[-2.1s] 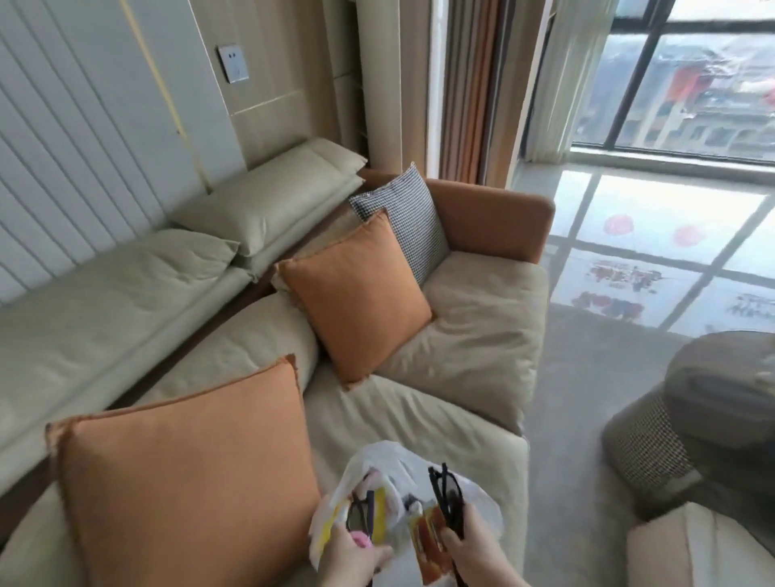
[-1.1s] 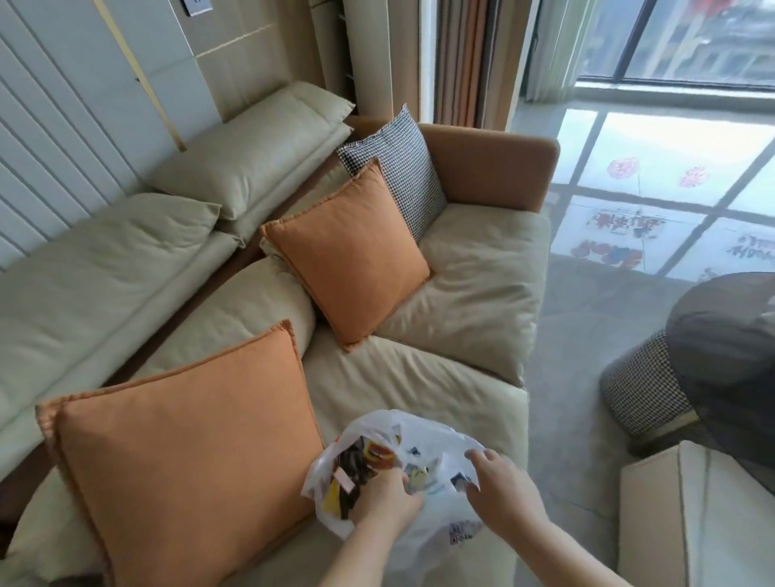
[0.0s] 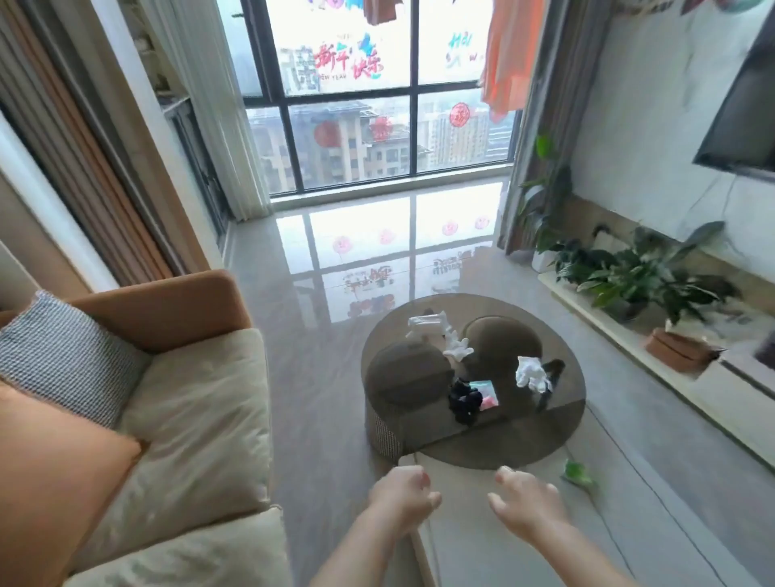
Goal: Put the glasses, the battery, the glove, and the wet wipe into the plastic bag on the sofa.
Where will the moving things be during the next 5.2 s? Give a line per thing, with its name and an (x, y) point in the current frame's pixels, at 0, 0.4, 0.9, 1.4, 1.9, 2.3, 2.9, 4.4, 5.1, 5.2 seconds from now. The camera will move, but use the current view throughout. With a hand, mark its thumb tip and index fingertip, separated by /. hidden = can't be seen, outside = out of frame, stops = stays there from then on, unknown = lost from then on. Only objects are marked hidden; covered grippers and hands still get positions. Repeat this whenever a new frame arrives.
small green packet: (578, 474) (578, 474) (578, 474) (578, 474) (578, 474) (581, 462) (514, 393) (494, 395) (389, 383) (362, 397)
black fabric bundle: (464, 401) (464, 401) (464, 401) (464, 401) (464, 401) (464, 401) (476, 406) (453, 411) (360, 411) (328, 426)
pink tube: (488, 402) (488, 402) (488, 402) (488, 402) (488, 402) (488, 402) (488, 402) (491, 416) (396, 400) (367, 415)
left hand: (438, 494)/(429, 496) (504, 450)/(499, 450) (511, 411)/(505, 416) (531, 424)/(531, 419) (552, 447)/(563, 426) (546, 445)/(561, 428) (484, 397)/(488, 386) (450, 399)/(443, 398) (351, 400)/(345, 408) (319, 416)/(313, 425)
right hand: (488, 486)/(496, 474) (561, 467)/(571, 465) (553, 437)/(566, 441) (572, 455)/(580, 459) (563, 463)/(579, 455) (577, 460)/(582, 457) (517, 399)/(508, 394) (481, 406)/(485, 402) (388, 386)/(388, 371) (361, 398)/(363, 376)

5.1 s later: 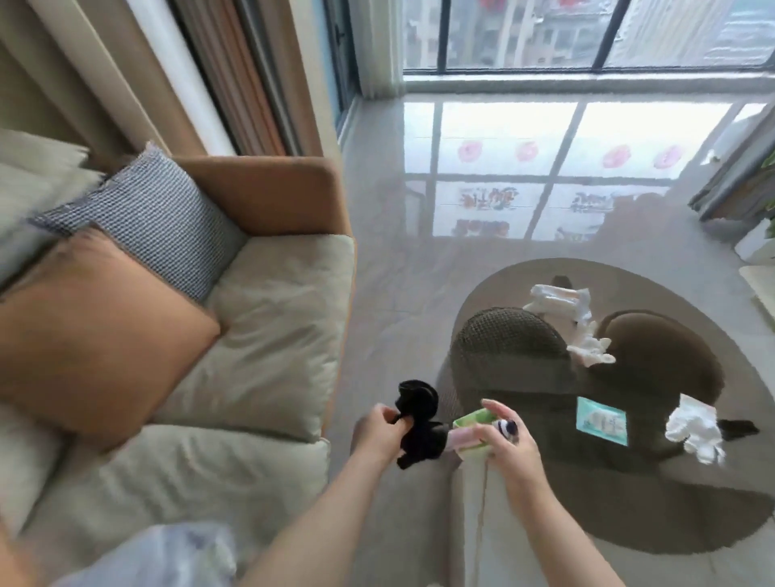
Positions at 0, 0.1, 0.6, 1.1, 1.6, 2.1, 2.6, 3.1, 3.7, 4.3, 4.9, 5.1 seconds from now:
white plastic bag: (157, 559) (157, 559) (157, 559) (157, 559) (157, 559) outside outside outside hidden hidden hidden hidden
small green packet: (475, 430) (430, 432) (104, 558) outside outside outside outside outside hidden hidden hidden hidden
black fabric bundle: (419, 424) (374, 434) outside outside outside outside outside outside hidden hidden hidden hidden
pink tube: (475, 434) (427, 438) (163, 548) outside outside outside outside hidden hidden hidden hidden hidden
teal wet wipe sachet: (602, 420) (602, 420) (602, 420) (602, 420) (602, 420) (602, 420) (602, 420) (602, 420) (602, 420) (602, 420) (602, 420) (584, 415)
left hand: (410, 416)/(400, 420) (361, 430)/(351, 436) outside outside outside outside outside outside/(207, 574) (477, 492)/(461, 489) (514, 356)/(504, 364) (585, 344)/(582, 342) (578, 339)/(579, 338)
right hand: (470, 430)/(477, 405) (425, 434)/(437, 396) outside/(110, 546) outside outside (104, 533)/(102, 530) (127, 582)/(130, 557) (267, 541)/(275, 508) (530, 490)/(537, 474) (585, 417)/(597, 420) (616, 387)/(625, 395) (615, 384)/(622, 390)

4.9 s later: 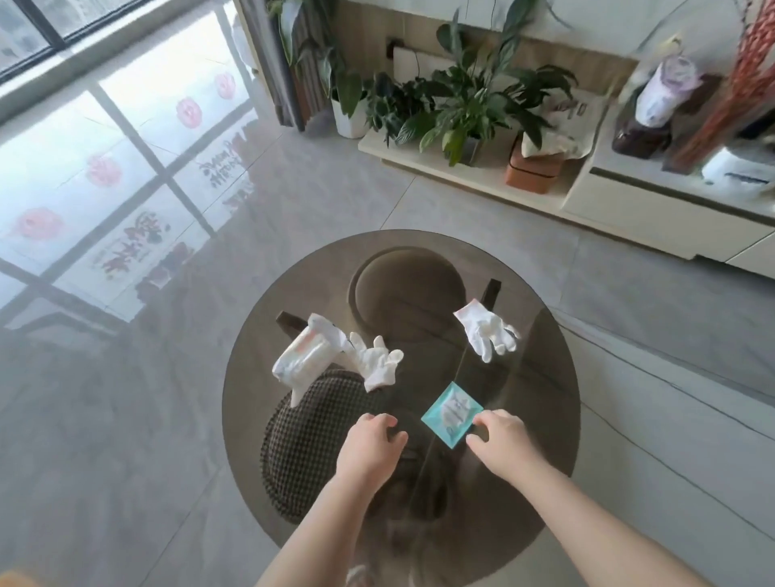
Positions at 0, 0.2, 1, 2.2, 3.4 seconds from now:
teal wet wipe sachet: (452, 414) (447, 416) (450, 413) (450, 411) (318, 346)
white glove: (486, 329) (486, 329) (469, 328) (508, 435) (386, 418)
white glove: (377, 362) (377, 362) (376, 359) (502, 442) (384, 428)
white soft plastic pack: (309, 356) (309, 356) (309, 356) (309, 356) (323, 336)
left hand: (403, 423)/(395, 410) (385, 400)/(381, 386) (375, 376)/(399, 349) (437, 406)/(428, 392) (306, 351)/(298, 352)
right hand: (466, 429)/(472, 412) (451, 402)/(456, 391) (460, 356)/(462, 337) (509, 420)/(512, 417) (378, 402)/(385, 406)

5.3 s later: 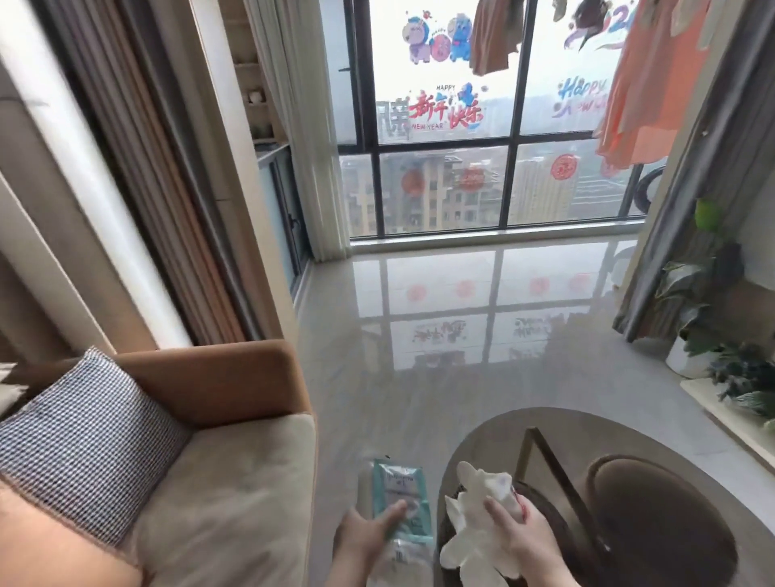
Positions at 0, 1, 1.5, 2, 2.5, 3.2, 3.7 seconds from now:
teal wet wipe sachet: (401, 499) hidden hidden outside outside hidden hidden
white soft plastic pack: (398, 526) hidden hidden outside outside hidden hidden
right hand: (469, 506)/(481, 504) outside unknown

